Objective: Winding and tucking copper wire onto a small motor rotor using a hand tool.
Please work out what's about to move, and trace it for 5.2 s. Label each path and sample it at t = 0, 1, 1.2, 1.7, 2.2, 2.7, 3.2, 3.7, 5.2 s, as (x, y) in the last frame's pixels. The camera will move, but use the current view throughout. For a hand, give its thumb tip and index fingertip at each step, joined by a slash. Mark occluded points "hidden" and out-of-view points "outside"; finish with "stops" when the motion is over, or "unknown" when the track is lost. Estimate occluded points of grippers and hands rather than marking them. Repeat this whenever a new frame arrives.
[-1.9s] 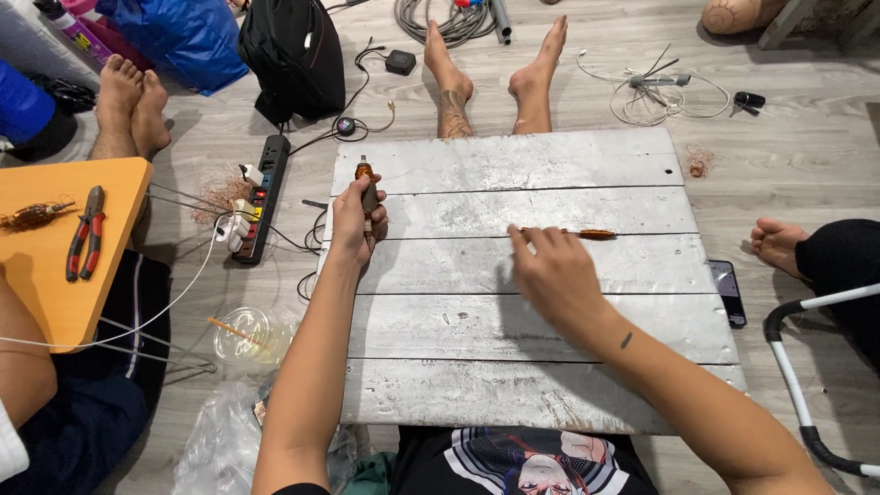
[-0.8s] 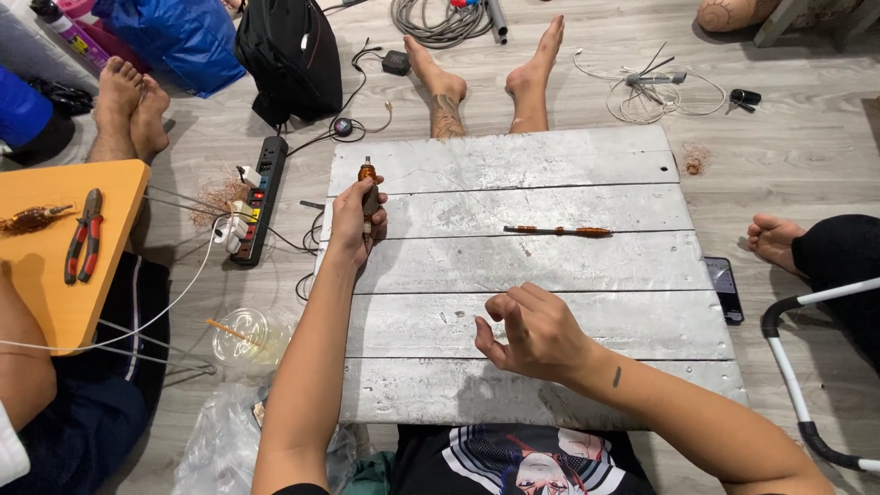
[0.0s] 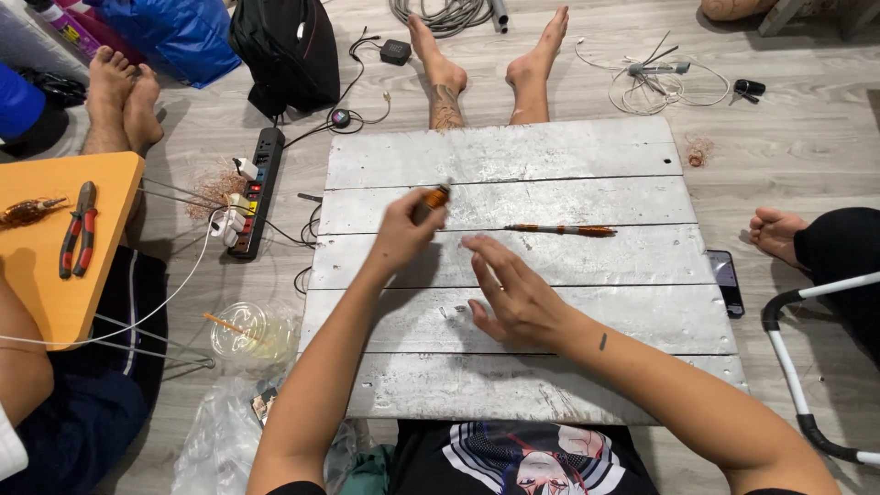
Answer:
motor rotor with copper windings: (424, 208) (462, 256) (466, 278) (456, 246) (449, 246) (465, 276) (447, 249) stops
left hand: (448, 212)/(446, 203) (480, 271)/(474, 241) (479, 295)/(468, 262) (474, 266)/(466, 234) (465, 260)/(454, 237) (490, 296)/(478, 278) (472, 238)/(462, 262) stops
right hand: (470, 296)/(467, 251) (494, 254)/(484, 256) (490, 263)/(487, 262) (485, 267)/(484, 264) (482, 267)/(473, 267) (483, 264)/(481, 261) (476, 271)/(489, 274) (505, 257)/(540, 289) unknown

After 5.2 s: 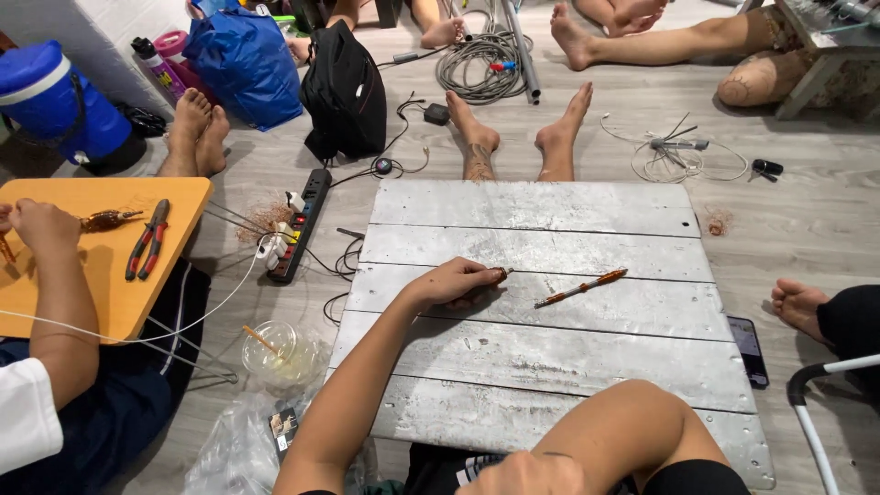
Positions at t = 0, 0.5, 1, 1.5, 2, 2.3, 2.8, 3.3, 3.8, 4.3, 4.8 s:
motor rotor with copper windings: (474, 285) (477, 284) (477, 286) (461, 283) (470, 278) (470, 294) (474, 312) (470, 275) (458, 259) (405, 234) (350, 227)
thin rod wrapped in copper wire: (582, 287) (582, 287) (582, 287) (582, 287) (582, 287) (582, 287) (582, 287) (582, 287) (516, 269) (525, 267) (556, 271)
left hand: (498, 275)/(490, 294) (499, 274)/(491, 292) (500, 273)/(493, 299) (483, 261)/(488, 279) (477, 260)/(490, 269) (475, 281)/(479, 266) (484, 309)/(479, 300) (480, 263)/(476, 282) (470, 250)/(474, 259) (404, 212)/(415, 224) (345, 202)/(360, 213)

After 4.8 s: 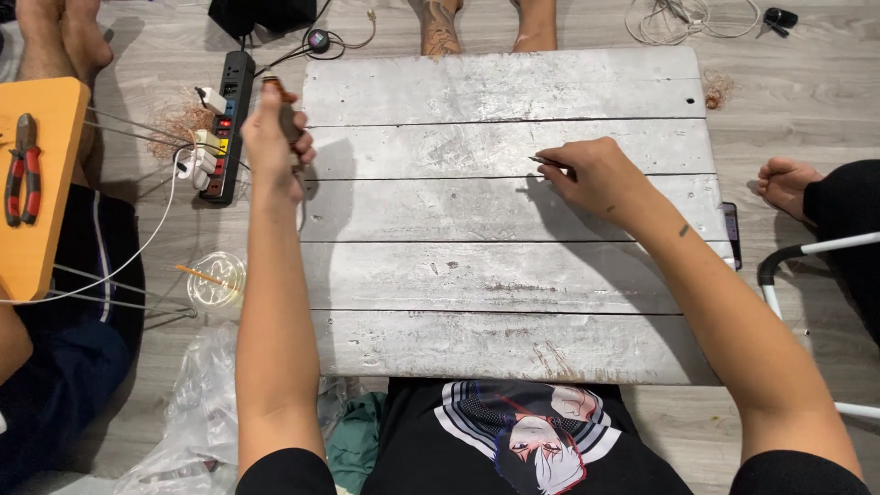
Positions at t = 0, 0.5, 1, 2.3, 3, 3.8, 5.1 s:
motor rotor with copper windings: (285, 121) (246, 127) (246, 123) (445, 176) (471, 226) (446, 196) (467, 240)
thin rod wrapped in copper wire: (557, 165) (652, 156) (664, 160) (587, 158) stops
left hand: (269, 85)/(295, 99) (227, 94)/(250, 105) (227, 89)/(252, 102) (472, 174)/(462, 179) (493, 236)/(474, 231) (466, 215)/(459, 209) (476, 261)/(465, 262)
right hand: (547, 173)/(537, 158) (607, 159)/(596, 148) (615, 155)/(608, 154) (517, 202)/(500, 191) (501, 213)/(503, 212) (494, 227)/(497, 231) (496, 222)/(490, 219)

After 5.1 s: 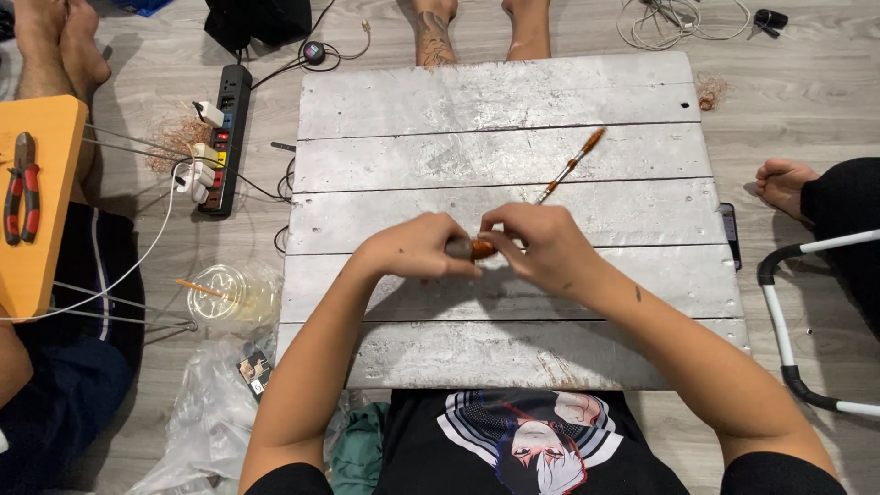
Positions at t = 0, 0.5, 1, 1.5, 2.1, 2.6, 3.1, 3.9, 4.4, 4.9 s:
motor rotor with copper windings: (461, 249) (449, 244) (447, 218) (453, 258) (456, 222) (459, 205) (461, 221) (454, 226) stops
left hand: (470, 270)/(459, 271) (467, 272)/(464, 266) (466, 235)/(449, 239) (465, 281)/(463, 276) (475, 244)/(456, 237) (487, 204)/(470, 227) (486, 230)/(476, 224) (229, 222)/(221, 173) (279, 286)/(214, 300) (242, 276)/(202, 304)
right hand: (488, 231)/(482, 228) (489, 226)/(488, 223) (480, 238)/(484, 239) (481, 238)/(486, 235) (482, 228)/(486, 225) (489, 208)/(494, 216) (500, 222)/(488, 167) (495, 226)/(473, 203) (487, 228)/(469, 205) (485, 227)/(469, 205)

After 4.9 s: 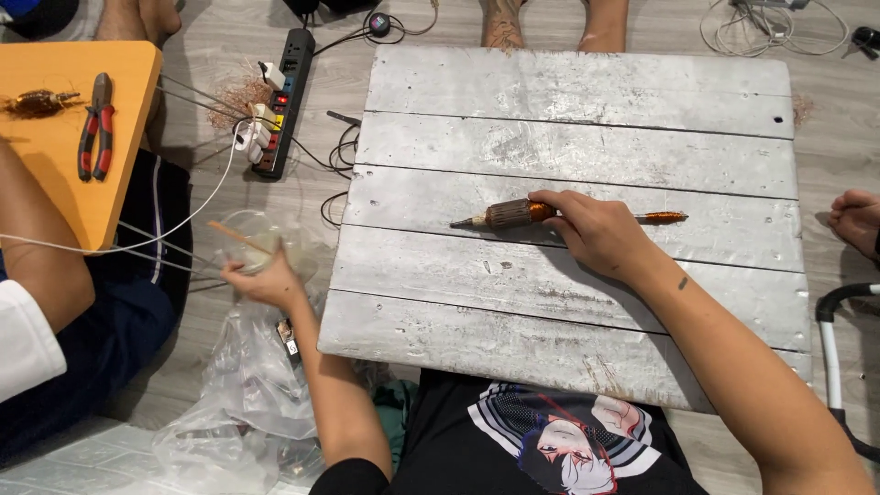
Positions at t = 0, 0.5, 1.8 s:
clear plastic cup with straw: (259, 247) (183, 327) (495, 431)
left hand: (282, 239)/(242, 262) (218, 340)/(100, 363) (444, 493)/(500, 431)

